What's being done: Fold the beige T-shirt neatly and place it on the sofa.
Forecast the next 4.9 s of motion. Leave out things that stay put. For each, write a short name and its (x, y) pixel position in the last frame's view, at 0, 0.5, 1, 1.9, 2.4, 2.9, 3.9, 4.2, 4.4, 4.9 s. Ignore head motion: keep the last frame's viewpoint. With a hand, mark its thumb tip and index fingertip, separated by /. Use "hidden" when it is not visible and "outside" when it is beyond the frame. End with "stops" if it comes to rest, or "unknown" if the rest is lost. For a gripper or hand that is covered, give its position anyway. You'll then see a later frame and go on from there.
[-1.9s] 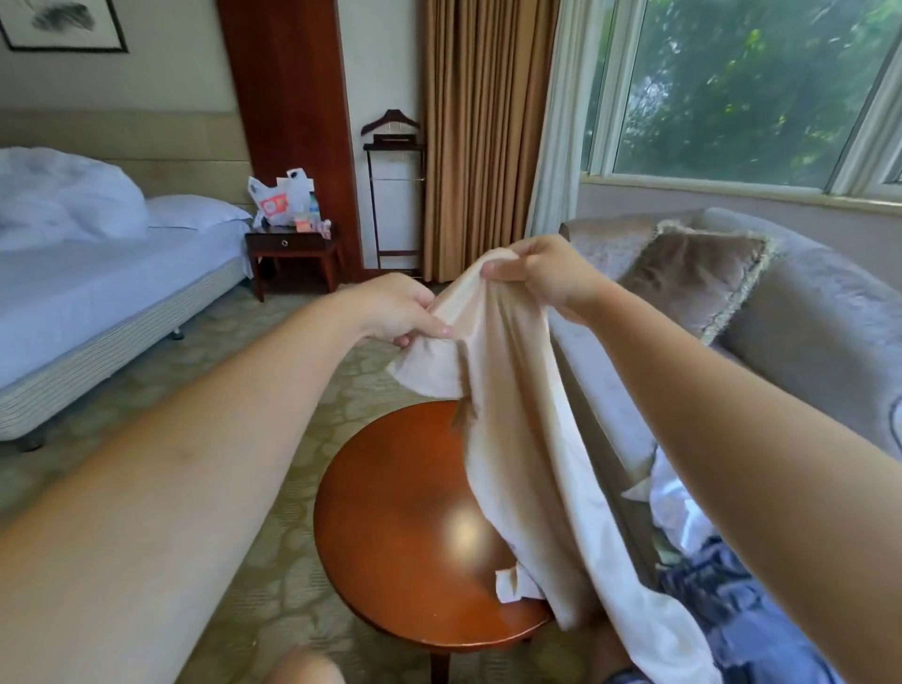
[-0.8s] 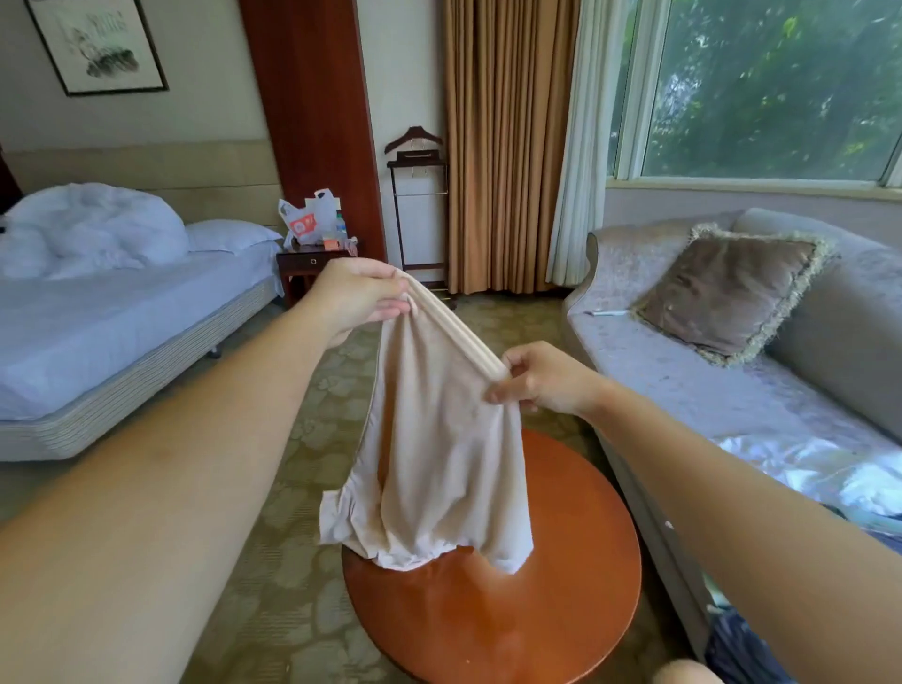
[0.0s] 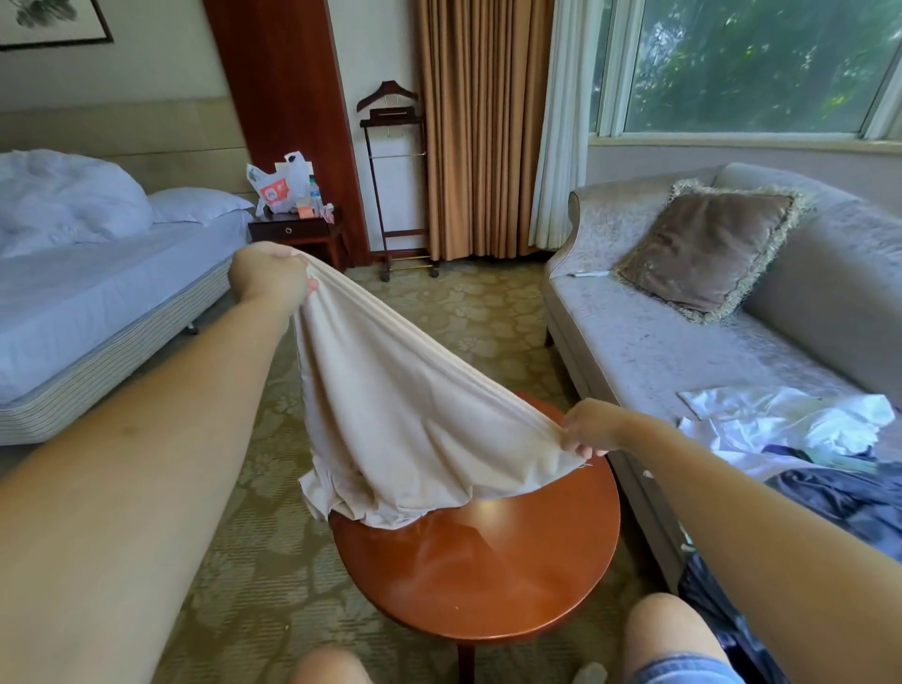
beige T-shirt: (409, 423) (410, 415) (493, 312) (608, 427) (476, 519) (472, 514) (481, 510) (476, 506) (476, 507) (484, 523)
left hand: (298, 263)/(293, 252) (271, 281)/(265, 267) (68, 57)/(43, 3) (377, 327)/(377, 325) (358, 419)/(354, 418) (433, 477)/(407, 451) (447, 497)/(425, 465) (428, 484)/(401, 461) (432, 490)/(402, 468) (446, 527)/(411, 498)
right hand: (576, 447)/(570, 450) (592, 362)/(584, 367) outside (607, 119)/(590, 111) (455, 447)/(472, 428) (465, 473)/(478, 440) (502, 492)/(520, 462) (488, 487)/(503, 457) (490, 493)/(504, 462) (509, 533)/(524, 495)

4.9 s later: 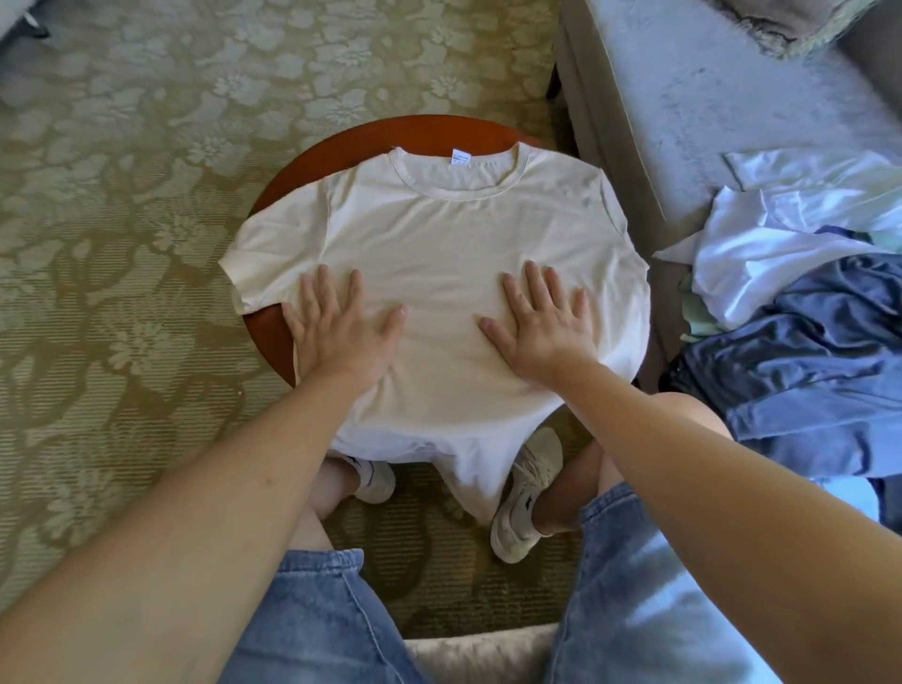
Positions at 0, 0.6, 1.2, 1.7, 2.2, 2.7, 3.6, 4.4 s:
beige T-shirt: (451, 303) (451, 312) (458, 304) (466, 300) (466, 296) (432, 302) stops
left hand: (399, 305)/(351, 267) (402, 311)/(352, 273) (350, 297)/(321, 264) (273, 269)/(202, 248) (252, 259)/(200, 224) (214, 239)/(159, 164) (362, 272)/(309, 229) (435, 255)/(411, 211)
right hand: (485, 316)/(508, 270) (487, 324)/(512, 277) (390, 275)/(421, 236) (391, 267)/(420, 227) (387, 268)/(416, 225) (334, 261)/(363, 217) (419, 271)/(447, 235) (588, 241)/(636, 221)

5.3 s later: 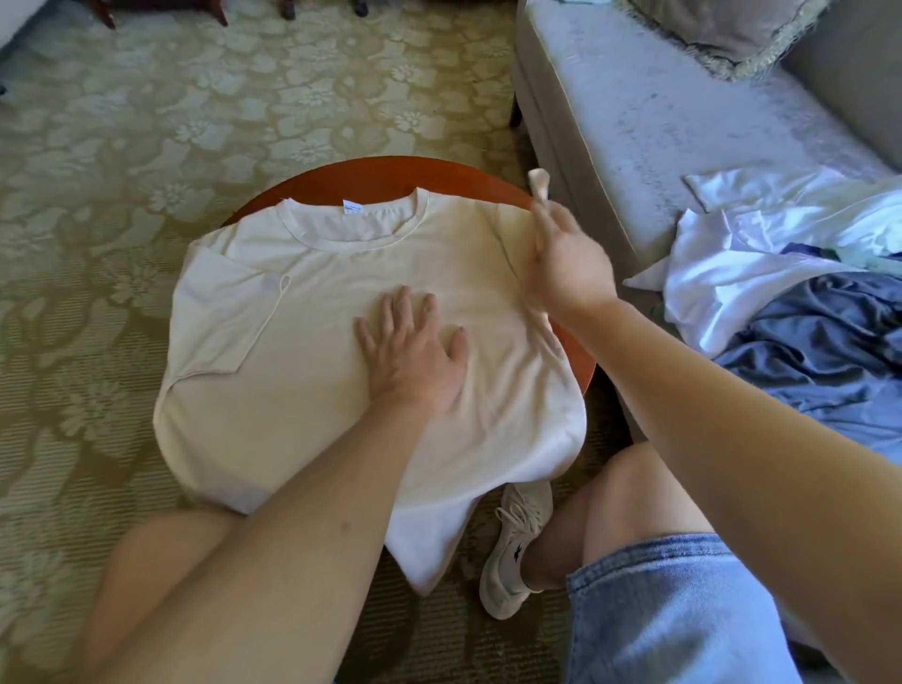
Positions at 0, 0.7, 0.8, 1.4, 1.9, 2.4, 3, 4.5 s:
beige T-shirt: (381, 353) (395, 357) (397, 350) (400, 341) (400, 343) (404, 345) (399, 350) (405, 400)
left hand: (456, 328)/(427, 291) (340, 308)/(289, 277) (348, 296)/(297, 265) (340, 334)/(293, 290) (330, 307)/(284, 277) (253, 373)/(167, 350) (160, 277)/(176, 250) (185, 405)/(179, 390)
right hand: (536, 247)/(524, 195) (482, 298)/(507, 261) (484, 292)/(509, 256) (504, 349)/(529, 302) (489, 318)/(514, 277) (558, 328)/(619, 306) (590, 233)/(567, 208) (643, 399)/(644, 393)

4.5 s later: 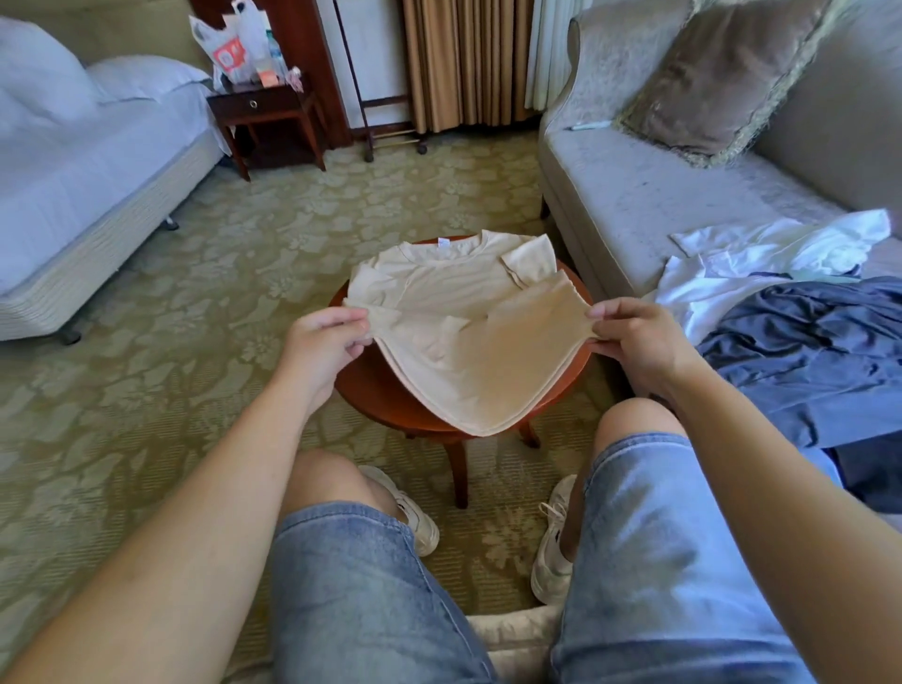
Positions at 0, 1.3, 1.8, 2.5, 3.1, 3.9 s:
beige T-shirt: (465, 324) (473, 348) (467, 346) (472, 326) (459, 306) (469, 317)
left hand: (367, 327)/(368, 316) (374, 353)/(373, 327) (313, 352)/(317, 319) (286, 311)/(281, 283) (340, 237)/(321, 227) (412, 325)/(392, 309)
right hand: (593, 328)/(586, 318) (596, 355)/(584, 342) (623, 319)/(604, 323) (646, 251)/(632, 263) (551, 207)/(552, 207) (498, 317)/(517, 300)

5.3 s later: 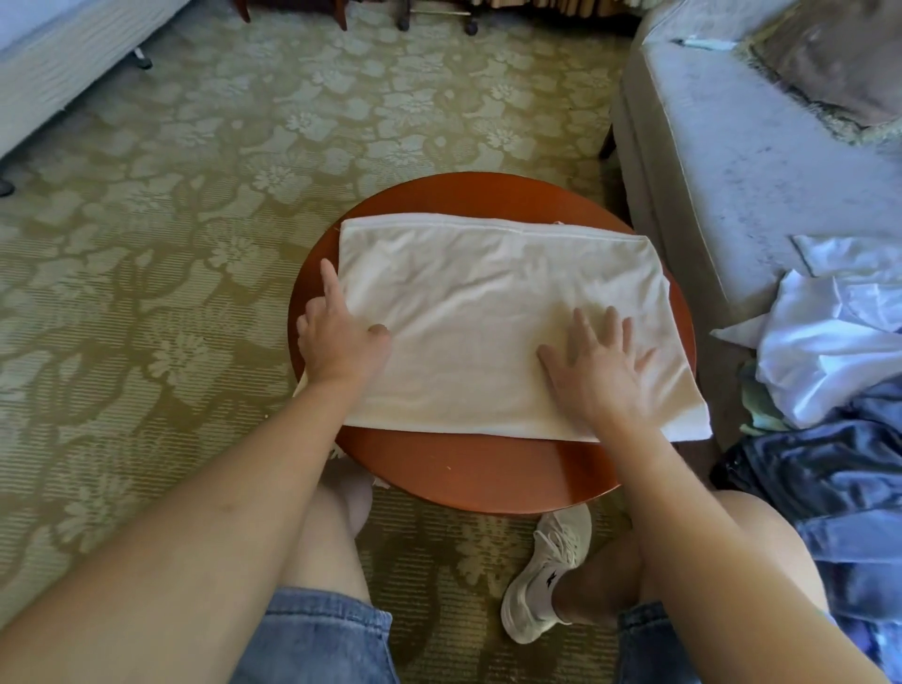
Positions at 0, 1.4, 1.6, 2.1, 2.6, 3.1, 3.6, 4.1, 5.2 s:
beige T-shirt: (500, 327) (565, 330) (585, 325) (575, 333) (564, 331) (565, 326) (518, 326) (529, 329) (511, 359)
left hand: (374, 324)/(317, 259) (609, 317)/(616, 269) (642, 331)/(647, 299) (530, 363)/(518, 314) (536, 364)/(512, 309) (530, 360)/(503, 296) (484, 322)/(455, 286) (487, 319)/(446, 281) (467, 350)/(419, 317)
right hand: (546, 343)/(579, 307) (660, 370)/(673, 345) (680, 368)/(680, 348) (663, 361)/(665, 323) (640, 308)/(688, 247) (560, 342)/(592, 311) (549, 321)/(575, 294) (587, 337)/(618, 320) (604, 350)/(650, 313)

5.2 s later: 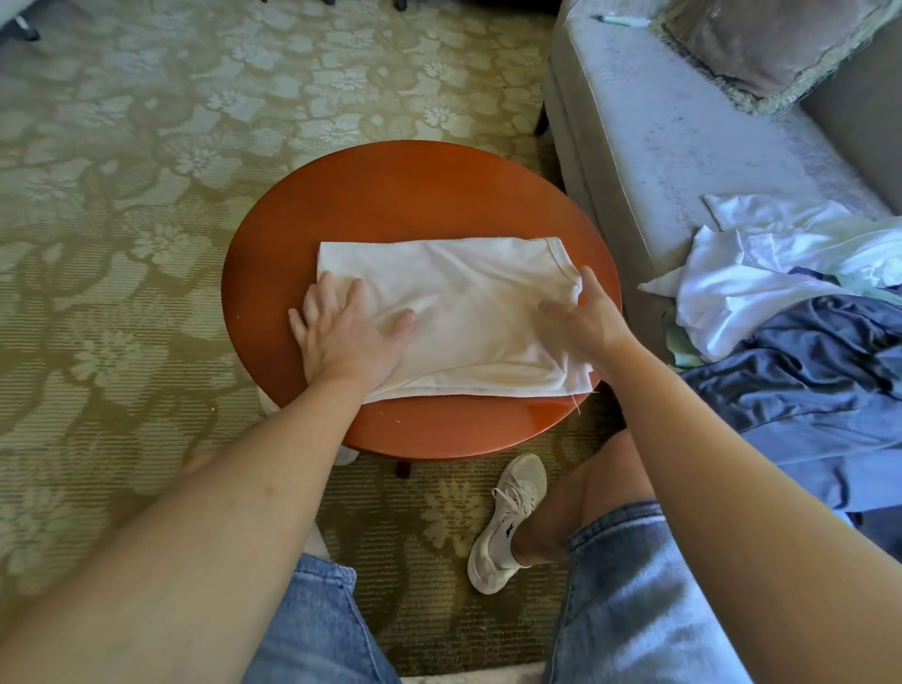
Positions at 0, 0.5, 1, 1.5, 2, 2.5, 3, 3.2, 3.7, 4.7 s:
beige T-shirt: (454, 316) (453, 317) (453, 319) (450, 319) (447, 320) (447, 319) (470, 343) (539, 344) outside outside
left hand: (411, 309)/(361, 282) (407, 309)/(364, 293) (344, 291)/(302, 266) (368, 298)/(295, 268) (346, 310)/(294, 249) (357, 317)/(359, 280) (372, 302)/(369, 268) (429, 282)/(432, 242) (875, 457)/(880, 379) outside
right hand: (539, 299)/(579, 265) (533, 309)/(547, 265) (550, 308)/(547, 291) (551, 306)/(546, 292) (553, 307)/(544, 303) (553, 309)/(543, 280) (576, 332)/(575, 307) (676, 348)/(691, 295) outside outside

